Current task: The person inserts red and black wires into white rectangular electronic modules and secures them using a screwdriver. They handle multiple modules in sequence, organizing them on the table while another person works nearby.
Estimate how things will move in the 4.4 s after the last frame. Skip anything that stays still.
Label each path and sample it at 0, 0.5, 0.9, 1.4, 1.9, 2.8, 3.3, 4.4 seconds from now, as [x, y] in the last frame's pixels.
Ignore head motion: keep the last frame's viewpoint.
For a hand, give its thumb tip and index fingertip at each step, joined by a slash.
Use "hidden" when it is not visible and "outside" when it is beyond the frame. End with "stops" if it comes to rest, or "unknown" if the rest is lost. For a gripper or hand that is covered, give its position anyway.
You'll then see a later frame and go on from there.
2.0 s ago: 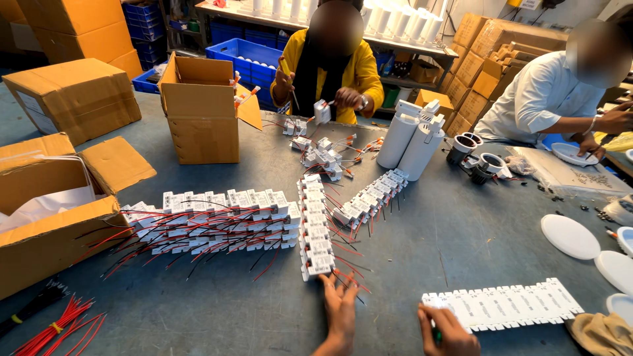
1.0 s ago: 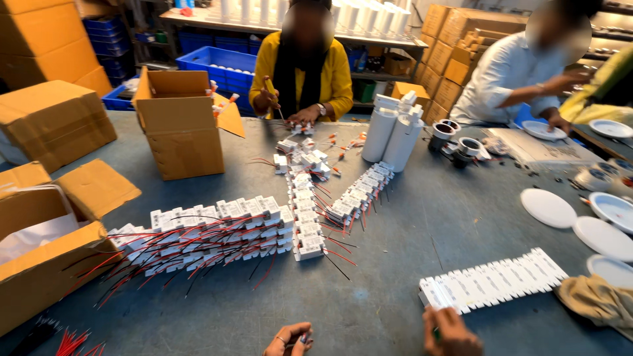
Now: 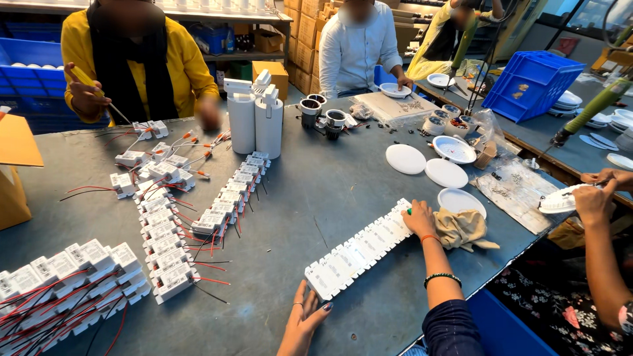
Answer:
green-handled screwdriver: [409, 212] [369, 250] [268, 344] [277, 311] outside stops
pair of white modules: [326, 277] [232, 336] outside outside outside outside outside outside
white rectangular module: [342, 264] [258, 320] outside outside outside outside hidden outside
group of three white modules: [363, 248] [289, 299] outside outside hidden hidden hidden hidden
group of three white modules: [391, 226] [335, 269] [244, 345] outside outside stops
white rectangular module: [405, 211] [359, 247] [276, 313] [227, 345] stops
left hand: [327, 310]/[305, 283] [235, 344]/[223, 325] outside outside outside outside outside outside
right hand: [401, 211]/[410, 204] [360, 248]/[368, 236] [269, 326]/[284, 300] [274, 302]/[284, 277] outside outside outside outside

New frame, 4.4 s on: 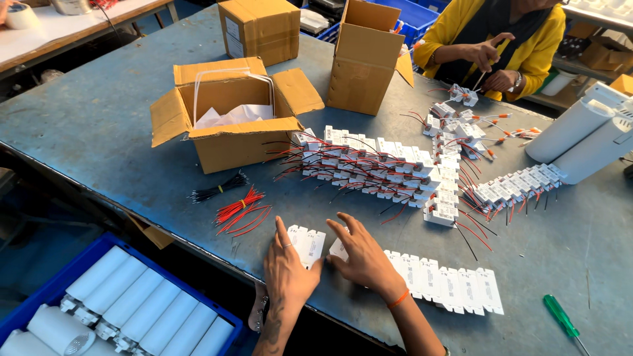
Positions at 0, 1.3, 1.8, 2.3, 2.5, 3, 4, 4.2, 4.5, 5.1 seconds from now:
pair of white modules: [305, 245] [303, 256] [302, 254] [301, 254] [291, 251] [295, 255] [302, 253] stops
white rectangular module: [340, 252] [350, 234] [347, 241] [345, 248] [342, 259] [320, 265] [329, 266] stops
group of three white modules: [398, 271] [398, 271] [398, 271] [398, 271] [398, 271] [398, 271] [422, 269] [433, 268] [432, 267] [427, 274]
group of three white modules: [454, 288] [454, 288] [454, 288] [454, 288] [454, 288] [454, 288] [454, 288] [454, 288] [454, 288] [467, 293]
left hand: [320, 259]/[273, 216] [283, 250]/[296, 242] [315, 268]/[284, 225] [318, 273]/[293, 234] [337, 288]/[328, 250] [306, 282]/[273, 239] [399, 313]/[379, 260] [413, 312]/[394, 251] [408, 305]/[388, 247] [420, 299]/[388, 245]
right hand: [330, 260]/[329, 220] [324, 272]/[288, 236] [339, 257]/[304, 212] [350, 264]/[349, 226] [347, 274]/[342, 245] [321, 276]/[320, 235] [422, 314]/[422, 241] [414, 298]/[418, 244] [408, 296]/[410, 247] [417, 282]/[425, 243]

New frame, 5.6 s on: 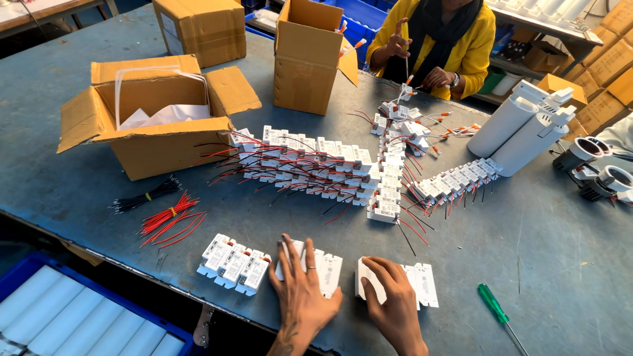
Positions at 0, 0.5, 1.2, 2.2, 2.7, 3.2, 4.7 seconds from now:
pair of white modules: [225, 261] [225, 261] [225, 261] [225, 261] [225, 261] [224, 265] [236, 255]
group of three white modules: [311, 267] [309, 268] [309, 280] [311, 302] [311, 293] [295, 286] [300, 285]
left hand: [340, 291]/[304, 237] [335, 296]/[301, 237] [274, 274]/[315, 257] [291, 278]/[313, 270] [281, 288]/[294, 262] [251, 298]/[228, 247] [419, 321]/[416, 262]
right hand: [365, 281]/[365, 260] [353, 298]/[349, 280] [326, 326]/[329, 256] [334, 327]/[301, 273] [336, 307]/[303, 253] [284, 312]/[289, 272] [442, 302]/[451, 283]

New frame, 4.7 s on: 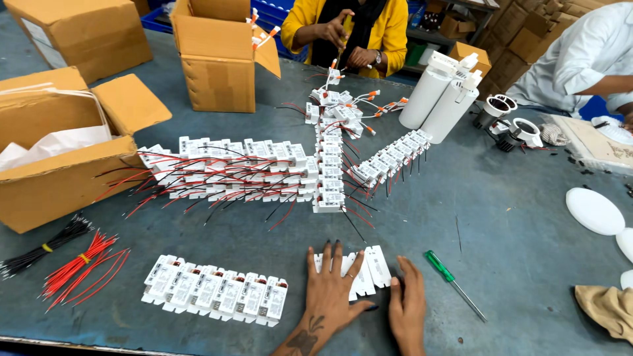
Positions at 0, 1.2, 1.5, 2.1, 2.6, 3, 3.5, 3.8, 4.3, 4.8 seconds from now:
group of three white modules: [342, 273] [341, 274] [346, 272] [346, 293] [351, 298] [324, 295] [326, 297] [315, 298] stops
white rectangular module: [378, 266] [378, 266] [378, 266] [378, 266] [378, 266] [378, 266] [378, 266] [378, 266] [368, 269] [365, 285]
left hand: [374, 305]/[363, 248] [360, 295]/[354, 249] [356, 291]/[340, 243] [357, 313]/[343, 264] [343, 343]/[330, 271] [292, 322]/[295, 288] [320, 330]/[322, 285] [269, 327]/[274, 292] [164, 337]/[162, 316] [153, 324]/[146, 303]
right hand: [393, 280]/[399, 259] [376, 306]/[375, 296] [373, 287]/[350, 277] [363, 284]/[342, 271] [340, 295]/[350, 271] [303, 312]/[336, 263] [342, 317]/[356, 289] [366, 292]/[387, 271] [382, 267]/[381, 259] [373, 284]/[380, 268]

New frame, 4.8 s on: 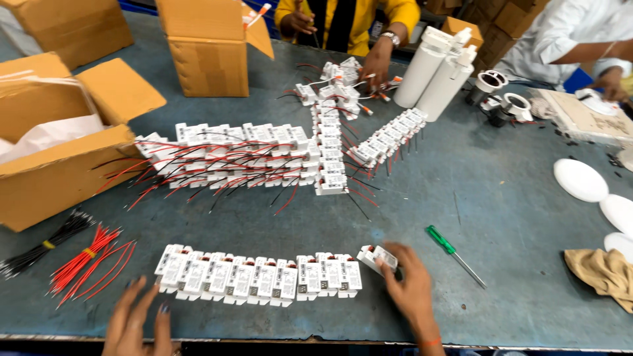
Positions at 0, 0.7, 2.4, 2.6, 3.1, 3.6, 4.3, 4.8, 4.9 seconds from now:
pair of white modules: [182, 272] [184, 280] [185, 285] stops
group of three white modules: [328, 276] [328, 262] stops
white rectangular module: [377, 259] [357, 262] [365, 262] stops
black wire bundle with yellow band: [47, 244] [47, 244] [70, 218] [185, 263] [251, 294] [249, 295] [246, 309] [72, 242] [30, 231]
small bunch of loose black wires: hidden hidden hidden hidden [275, 276] [281, 282] [267, 290] [360, 248] [347, 263]
left hand: [165, 313]/[155, 293] [211, 296]/[171, 262] [74, 237]/[67, 232] [183, 264]/[192, 265] [256, 295]/[261, 283] [251, 299]/[261, 287] [241, 296]/[254, 296] [56, 267]/[48, 266] [29, 251]/[16, 248]
right hand: [383, 259]/[388, 243] [339, 280]/[362, 240] unknown

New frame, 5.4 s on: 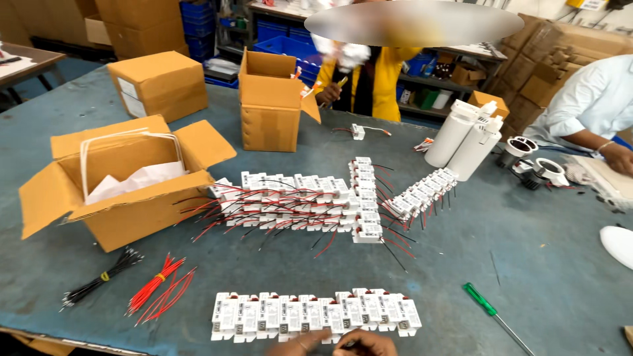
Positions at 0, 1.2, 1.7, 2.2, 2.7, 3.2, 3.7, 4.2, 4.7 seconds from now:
green-handled screwdriver: [494, 312] [494, 312] [494, 312] [494, 312] [507, 312] [506, 306] [479, 321] [415, 312] [462, 295]
pair of white modules: [235, 315] [235, 315] [246, 309] [241, 295] [246, 296] [246, 296] [246, 296] [232, 304] [291, 316]
white rectangular module: [269, 315] [269, 315] [276, 313] [271, 300] [276, 299] [276, 299] [276, 299] [262, 305] [325, 313]
group of three white modules: [311, 315] [311, 315] [318, 313] [311, 302] [317, 302] [317, 302] [317, 302] [303, 307] [366, 308]
group of three white modules: [368, 309] [368, 309] [376, 305] [369, 296] [374, 296] [374, 296] [374, 296] [362, 300] [411, 291]
white rectangular module: [408, 314] [408, 314] [412, 305] [403, 299] [411, 301] [411, 301] [411, 301] [399, 303] [444, 290]
small bunch of loose black wires: [346, 346] hidden [215, 323] [217, 304] [232, 341] [370, 325] [315, 323] [202, 316] [263, 328]
left hand: [273, 321]/[275, 299] [223, 309]/[222, 294] [220, 307]/[220, 293] [218, 313]/[222, 301] [242, 338]/[235, 323] [380, 331]/[378, 331] [319, 323]/[322, 317] [210, 322]/[202, 317] [268, 339]/[260, 326]
right hand: [340, 349]/[341, 342] [437, 315]/[442, 297] [401, 316]/[420, 295] [395, 312]/[413, 288] [481, 301]/[492, 286] [507, 291]/[509, 288] [485, 301]/[469, 317] [401, 307]/[409, 298] [447, 290]/[452, 282]

